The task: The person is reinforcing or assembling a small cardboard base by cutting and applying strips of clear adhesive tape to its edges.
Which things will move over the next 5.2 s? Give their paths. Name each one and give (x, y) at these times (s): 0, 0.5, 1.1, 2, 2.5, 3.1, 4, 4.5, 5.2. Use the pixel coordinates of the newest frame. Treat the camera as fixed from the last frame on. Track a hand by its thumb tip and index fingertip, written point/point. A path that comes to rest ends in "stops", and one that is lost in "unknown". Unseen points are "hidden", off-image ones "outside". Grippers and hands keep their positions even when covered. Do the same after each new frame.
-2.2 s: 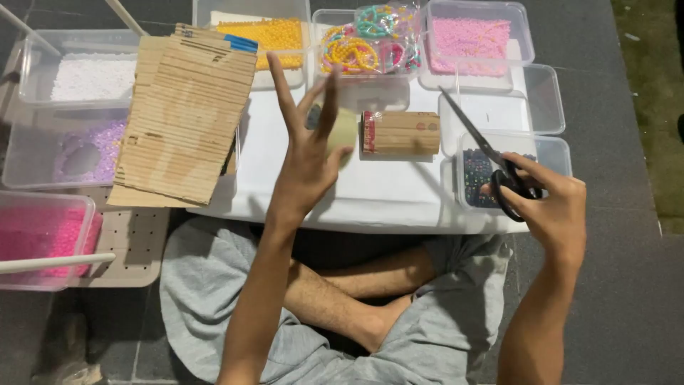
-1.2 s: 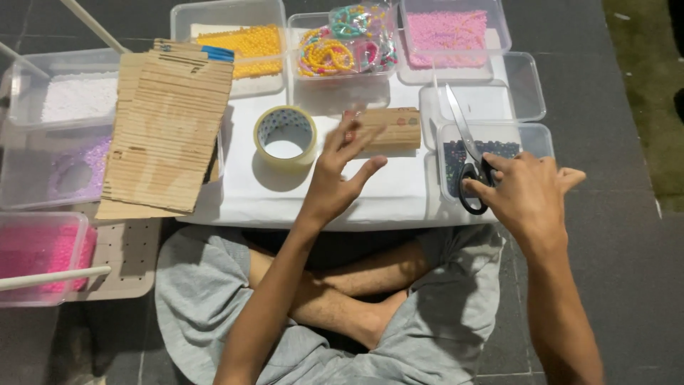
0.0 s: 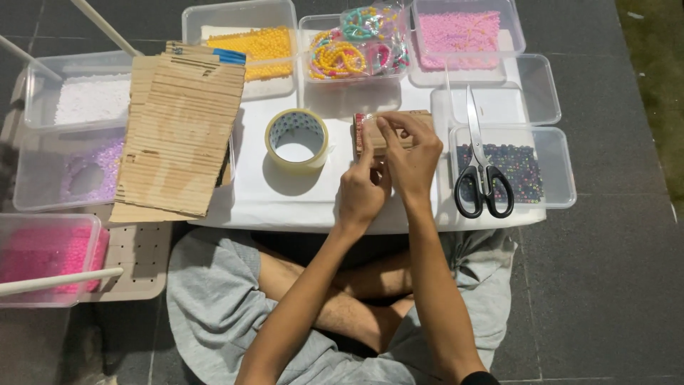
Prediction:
roll of clear tape: (297, 141) (297, 141) (297, 141) (297, 141) (297, 141) (297, 141) (297, 141) (297, 141) (327, 130)
left hand: (386, 163)/(365, 126) (381, 159)/(369, 130) (381, 158)/(370, 127) (382, 167)/(358, 131) (378, 171)/(355, 134) (381, 170)/(352, 137) (373, 169)/(359, 131) (318, 157)/(323, 125) (320, 143)/(293, 116)
right hand: (376, 119)/(380, 114) (381, 106)/(385, 103) (375, 115)/(377, 105) (375, 132)/(378, 120) (374, 129)/(377, 124) (371, 130)/(369, 124) (372, 122)/(367, 106) (384, 116)/(376, 101) (331, 165)/(331, 156)

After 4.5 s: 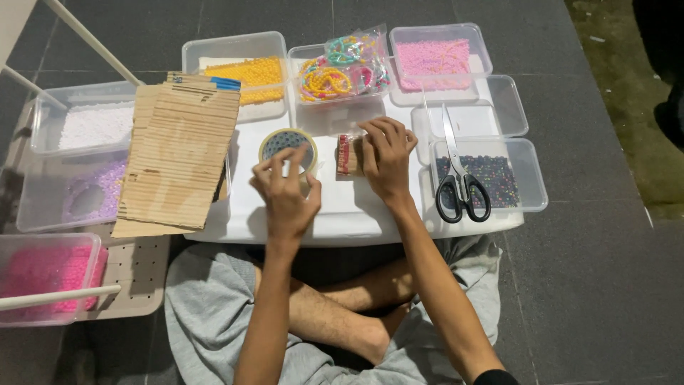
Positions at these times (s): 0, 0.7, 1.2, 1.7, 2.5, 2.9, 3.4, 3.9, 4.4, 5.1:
black-handled scissors: (456, 167) (456, 167) (456, 167) (456, 167) (454, 162) (457, 162) (451, 160) (411, 168) (397, 164) (390, 167)
roll of clear tape: (289, 157) (313, 149) (315, 149) (315, 149) (310, 146) (315, 150) (316, 151) (313, 148) (313, 153) (316, 157)
left hand: (306, 175)/(309, 145) (306, 161)/(281, 138) (326, 150)/(324, 137) (327, 147)/(328, 148) (323, 148)/(330, 141) (323, 145)/(327, 141) (322, 142)/(326, 138) (324, 139)/(325, 134) (328, 143)/(328, 138) (340, 153)/(327, 120)
right hand: (365, 135)/(357, 121) (318, 181)/(318, 173) (330, 181)/(328, 174) (333, 185)/(330, 175) (435, 187)/(452, 178) (446, 198)/(471, 178) (456, 194)/(477, 168) (417, 216)/(430, 154) (412, 209)/(416, 155) (413, 195)/(403, 159)

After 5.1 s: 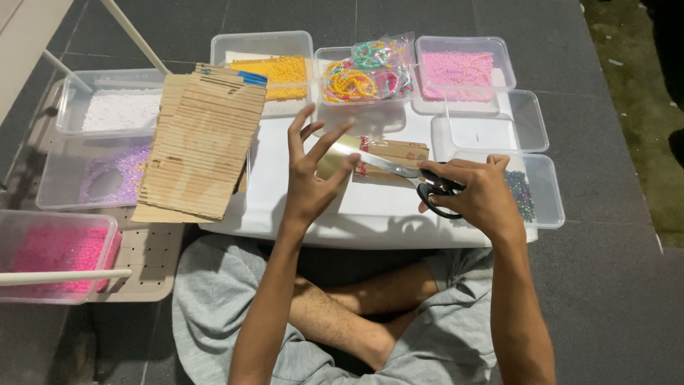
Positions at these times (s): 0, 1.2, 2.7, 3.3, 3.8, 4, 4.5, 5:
black-handled scissors: (408, 172) (477, 171) (480, 179) stops
roll of clear tape: (338, 157) (304, 152) (308, 156) stops
left hand: (363, 155)/(353, 121) (362, 171)/(366, 138) (400, 187)/(381, 144) (370, 193)/(378, 172) (373, 190)/(377, 160) (377, 182)/(377, 161) (380, 162)/(383, 135) (377, 147)/(377, 142)
right hand: (429, 202)/(422, 166) (479, 203)/(500, 180) (389, 149)/(393, 143) (381, 139)/(382, 133) (378, 140)/(407, 95) (378, 141)/(378, 136) (382, 139)/(385, 143) (396, 145)/(391, 122)

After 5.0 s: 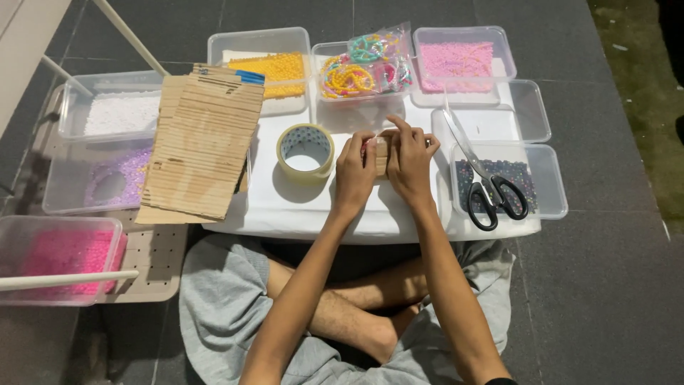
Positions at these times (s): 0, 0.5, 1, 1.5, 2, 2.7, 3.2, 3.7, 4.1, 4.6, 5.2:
roll of clear tape: (306, 153) (306, 153) (306, 153) (306, 153) (312, 143) (339, 146) (339, 148) (342, 147) (341, 150) (331, 149) (332, 152)
left hand: (373, 141)/(374, 135) (377, 142)/(373, 138) (374, 142)/(373, 148) (391, 170)/(392, 150) (328, 171)/(321, 164) (353, 152)/(333, 122) (354, 149)/(353, 146) (374, 170)/(376, 162) (349, 136)/(351, 108) (312, 135)/(283, 94) (346, 159)/(342, 113)
right hand: (393, 138)/(387, 115) (387, 142)/(380, 122) (386, 148)/(376, 128) (378, 151)/(375, 139) (385, 144)/(384, 147) (352, 179)/(352, 169) (347, 184)/(348, 176) (349, 183)/(354, 177) (341, 181)/(355, 182) (340, 177)/(343, 170) (346, 172)/(345, 168)

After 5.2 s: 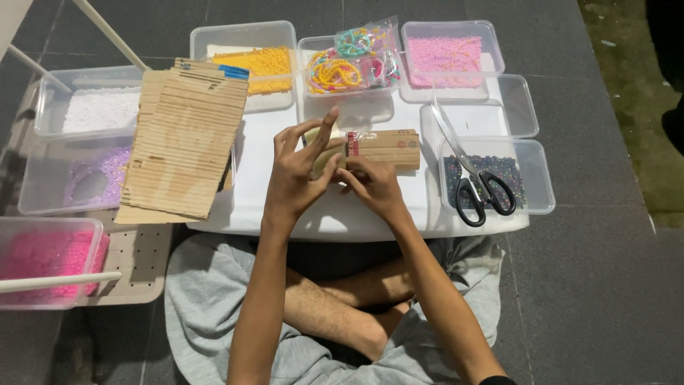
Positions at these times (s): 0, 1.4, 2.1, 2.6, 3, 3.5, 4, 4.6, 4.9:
roll of clear tape: (324, 150) (304, 131) (296, 138) stops
left hand: (338, 156)/(333, 110) (308, 162)/(317, 140) (330, 158)/(318, 121) (369, 153)/(374, 143) (371, 144)/(387, 117) (376, 149)/(361, 119) (379, 156)/(371, 139) (369, 183)/(373, 147) (363, 175)/(362, 125)
right hand: (338, 170)/(337, 166) (342, 175)/(335, 160) (365, 150)/(361, 144) (372, 151)/(373, 137) (390, 147)/(393, 139) (399, 149)/(387, 131) (384, 146)/(382, 139) (373, 150)/(401, 126) (367, 156)/(411, 138)

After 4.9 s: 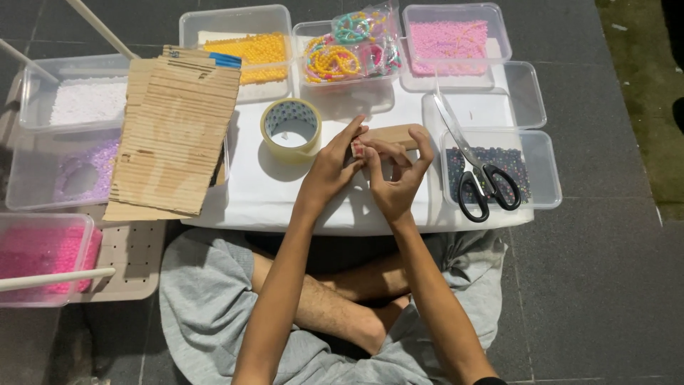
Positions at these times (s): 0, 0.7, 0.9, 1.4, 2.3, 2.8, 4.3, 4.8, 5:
roll of clear tape: (291, 129) (291, 129) (291, 129) (291, 129) (291, 129) (291, 129) (324, 131) stops
small cardboard base with red print: (388, 141) (386, 136) (386, 134) (388, 133) (388, 145) (390, 140) (382, 126) stops
left hand: (362, 167)/(361, 115) (358, 164)/(359, 110) (357, 164)/(360, 112) (358, 159)/(363, 122) (344, 148)/(364, 136) (350, 149)/(363, 138) (329, 159)/(316, 139) (322, 162)/(314, 161) (319, 163)/(312, 158)
right hand: (366, 148)/(411, 129) (361, 150)/(385, 141) (364, 152)/(387, 141) (364, 148)/(388, 135) (358, 151)/(361, 133) (361, 152)/(363, 137) (328, 162)/(344, 118) (329, 165)/(336, 143) (331, 168)/(335, 168)

